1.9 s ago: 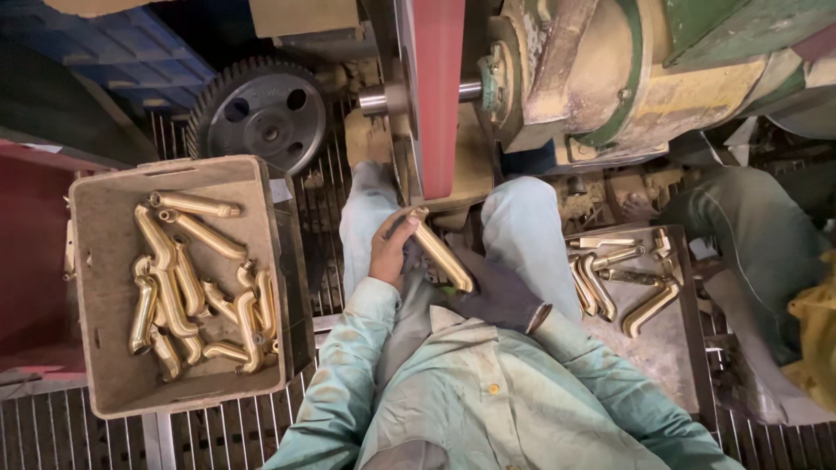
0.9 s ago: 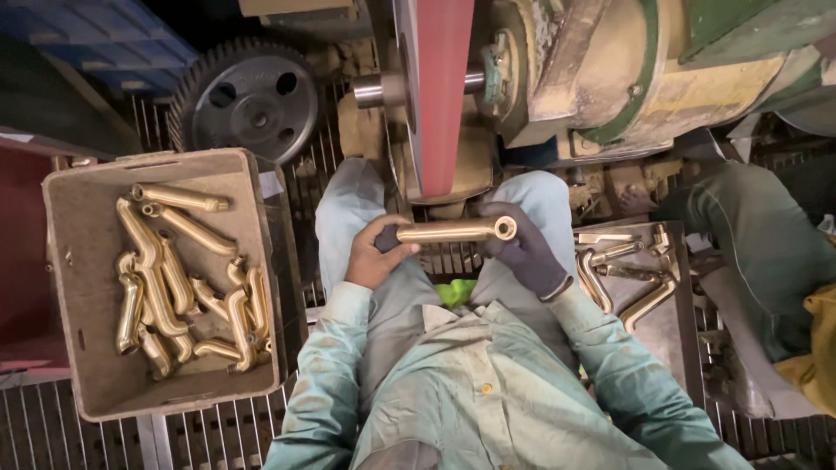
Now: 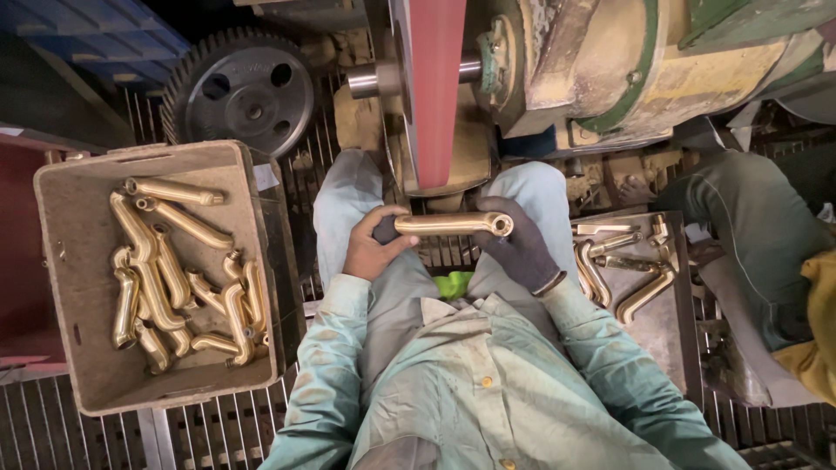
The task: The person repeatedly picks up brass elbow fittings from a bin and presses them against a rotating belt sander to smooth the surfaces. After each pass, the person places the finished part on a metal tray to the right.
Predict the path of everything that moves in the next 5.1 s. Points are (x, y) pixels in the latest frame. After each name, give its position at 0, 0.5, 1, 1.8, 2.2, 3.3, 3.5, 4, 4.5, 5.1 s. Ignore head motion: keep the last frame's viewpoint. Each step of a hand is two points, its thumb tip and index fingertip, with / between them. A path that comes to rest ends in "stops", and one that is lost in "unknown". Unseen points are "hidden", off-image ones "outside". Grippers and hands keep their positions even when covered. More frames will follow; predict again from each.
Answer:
brass elbow fitting: (452, 225) (438, 229) (419, 216) (423, 194) (409, 202) (425, 237) (431, 237) (449, 231) (443, 239) (448, 234)
dark cloth pad: (385, 230) (380, 227) (374, 196) (393, 183) (385, 193) (386, 226) (385, 226) (393, 224) (400, 229) (393, 229)
left hand: (416, 240)/(405, 212) (395, 218)/(391, 200) (393, 185)/(387, 184) (407, 174)/(406, 172) (379, 166)/(380, 160) (389, 205)/(386, 194) (388, 209)/(386, 199) (411, 217)/(407, 194) (426, 220)/(412, 198) (395, 204)/(396, 193)
right hand: (479, 239)/(485, 207) (466, 264)/(462, 228) (429, 240)/(433, 256) (423, 204)/(428, 224) (413, 256)/(407, 231) (441, 295)/(430, 276) (453, 290)/(439, 266) (472, 279)/(466, 252) (456, 286)/(454, 243) (469, 279)/(462, 267)

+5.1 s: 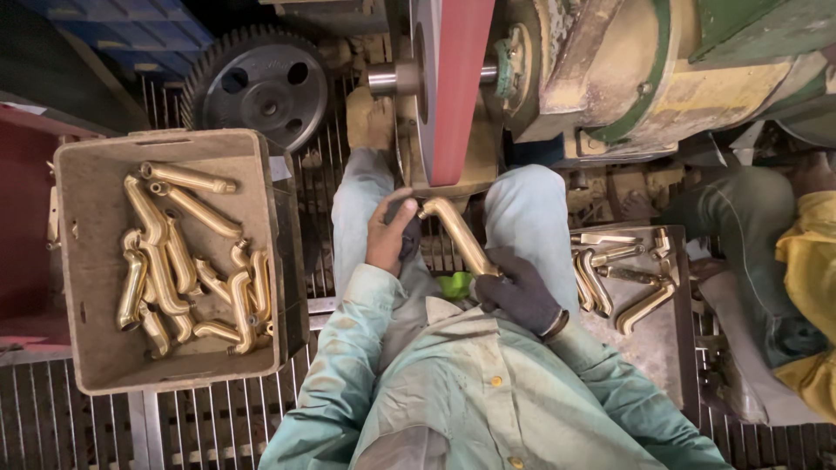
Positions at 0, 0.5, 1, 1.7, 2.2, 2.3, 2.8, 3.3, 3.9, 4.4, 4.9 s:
brass elbow fitting: (461, 236) (462, 243) (456, 247) (469, 215) (461, 204) (461, 204) (454, 201) (445, 200) (447, 201) (462, 205) (459, 205)
dark cloth pad: (406, 228) (418, 239) (414, 241) (445, 228) (446, 224) stops
left hand: (410, 204)/(411, 193) (422, 204)/(432, 203) (421, 207)/(435, 200) (434, 193)/(452, 193) (435, 197)/(448, 190) (434, 197)/(449, 193) (430, 193)/(446, 191) (426, 194)/(439, 192) (427, 191)/(442, 190) (436, 198)/(448, 194) (433, 191)/(447, 187)
right hand: (481, 281)/(473, 270) (481, 289)/(487, 248) (481, 285)/(476, 251) (479, 231)/(482, 228) (458, 204)/(463, 211) (457, 203)/(460, 207) (454, 203)/(453, 209) (449, 189)/(455, 214) (453, 199)/(460, 222) stops

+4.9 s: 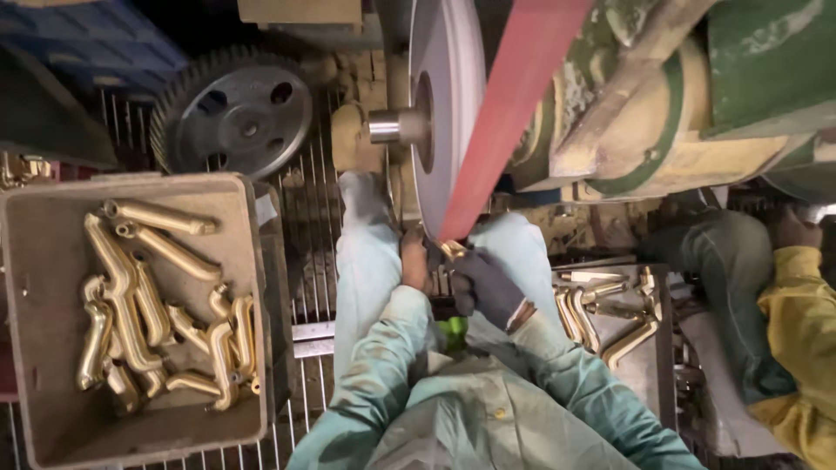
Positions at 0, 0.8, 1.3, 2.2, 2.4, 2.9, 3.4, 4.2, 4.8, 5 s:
brass elbow fitting: (451, 248) (463, 266) (459, 256) stops
left hand: (420, 225)/(435, 221) (427, 252)/(431, 242) (449, 248)/(442, 238) (440, 244)/(432, 236) (440, 245)/(431, 234) (438, 244)/(433, 239) (432, 238)/(426, 226) (439, 244)/(429, 242) (438, 242)/(427, 238) (436, 242)/(425, 235)
right hand: (455, 255)/(460, 273) (484, 303)/(496, 278) (474, 276)/(487, 258) (469, 266)/(485, 246) (469, 266)/(486, 246) (472, 262)/(484, 248) (471, 256)/(481, 249) (484, 263)/(483, 258) (483, 259)/(483, 249) (479, 257)/(479, 246)

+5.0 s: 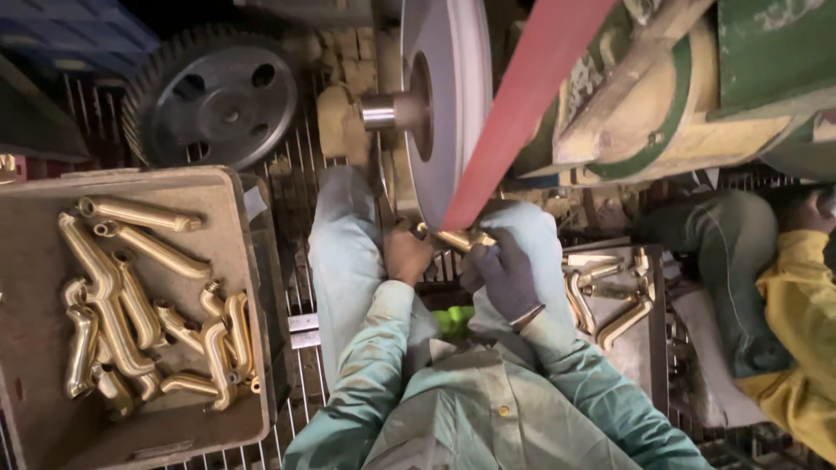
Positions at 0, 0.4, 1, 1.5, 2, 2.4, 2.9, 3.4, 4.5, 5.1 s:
brass elbow fitting: (455, 239) (454, 240) (450, 237) (452, 257) (451, 244) (440, 239) (450, 240) (447, 237) (448, 250) (453, 295)
dark cloth pad: (419, 231) (420, 232) (412, 229) (411, 242) (412, 235) (404, 231) (413, 231) (409, 224) (401, 236) (406, 266)
left hand: (432, 230)/(420, 222) (432, 227)/(420, 218) (424, 226)/(413, 221) (430, 248)/(418, 232) (432, 238)/(421, 225) (420, 230)/(408, 220) (430, 232)/(413, 220) (426, 222)/(408, 211) (423, 237)/(398, 228) (428, 261)/(406, 246)
right hand: (478, 246)/(478, 234) (480, 247)/(478, 235) (474, 241)/(468, 239) (491, 286)/(487, 264) (480, 264)/(482, 242) (461, 247)/(465, 236) (474, 257)/(476, 242) (471, 246)/(467, 238) (480, 282)/(478, 269) (465, 362)/(461, 335)

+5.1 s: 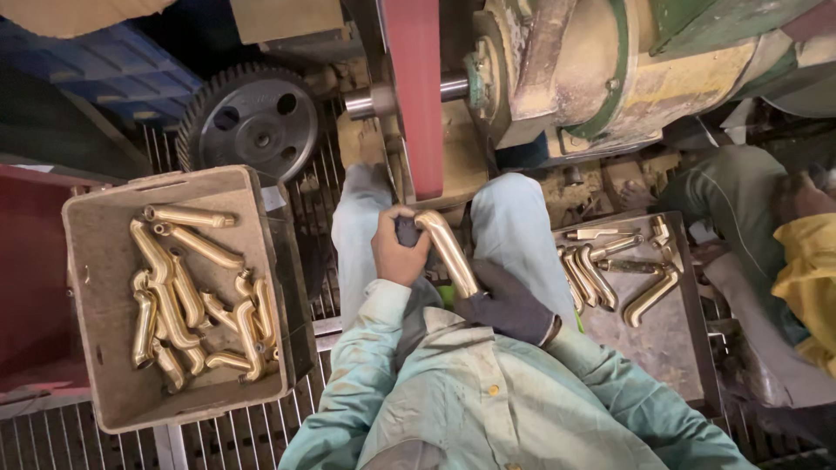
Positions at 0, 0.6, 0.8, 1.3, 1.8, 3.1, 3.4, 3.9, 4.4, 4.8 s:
dark cloth pad: (408, 231) (360, 262) (367, 270) (416, 250) (421, 250) (432, 251) (436, 253) (432, 252) (428, 251) (413, 248)
left hand: (428, 227)/(407, 213) (374, 258)/(359, 239) (382, 275)/(366, 240) (405, 219)/(425, 222) (412, 216)/(438, 216) (426, 218)/(443, 218) (428, 226)/(432, 222) (427, 216)/(442, 216) (419, 221)/(437, 218) (396, 220)/(425, 220)
right hand: (460, 307)/(461, 289) (457, 310)/(461, 278) (460, 303)/(463, 280) (460, 300)/(460, 282) (450, 302)/(454, 283) (439, 285)/(436, 261) (434, 271)/(435, 266) (427, 234)/(437, 252) (447, 293)/(456, 267) (456, 292)/(470, 271)

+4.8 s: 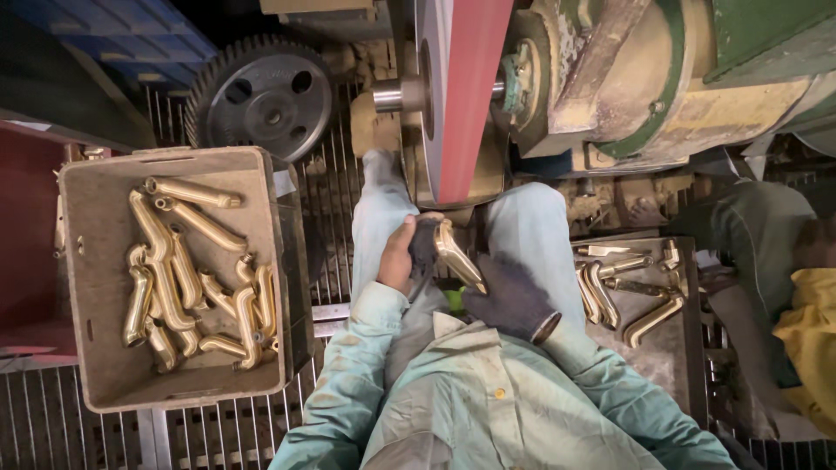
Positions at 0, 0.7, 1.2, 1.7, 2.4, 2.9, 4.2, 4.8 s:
brass elbow fitting: (458, 258) (457, 257) (460, 262) (462, 254) (465, 251) (457, 244) (453, 239) (456, 232)
dark cloth pad: (423, 247) (426, 247) (430, 256) (435, 261) (381, 251) (390, 262) (438, 232) (437, 233)
left hand: (409, 217)/(439, 219) (418, 222)/(438, 217) (429, 223)/(446, 225) (442, 242)/(449, 235) (388, 239)/(387, 223) (401, 264)/(392, 239) (429, 211)/(424, 211) (430, 212)/(439, 210)
right hand: (465, 296)/(480, 275) (458, 295)/(465, 275) (464, 303)/(457, 283) (465, 267)/(472, 234) (469, 259)/(472, 235) (473, 255)/(470, 227) (456, 252)/(445, 253) (453, 274)/(450, 266)

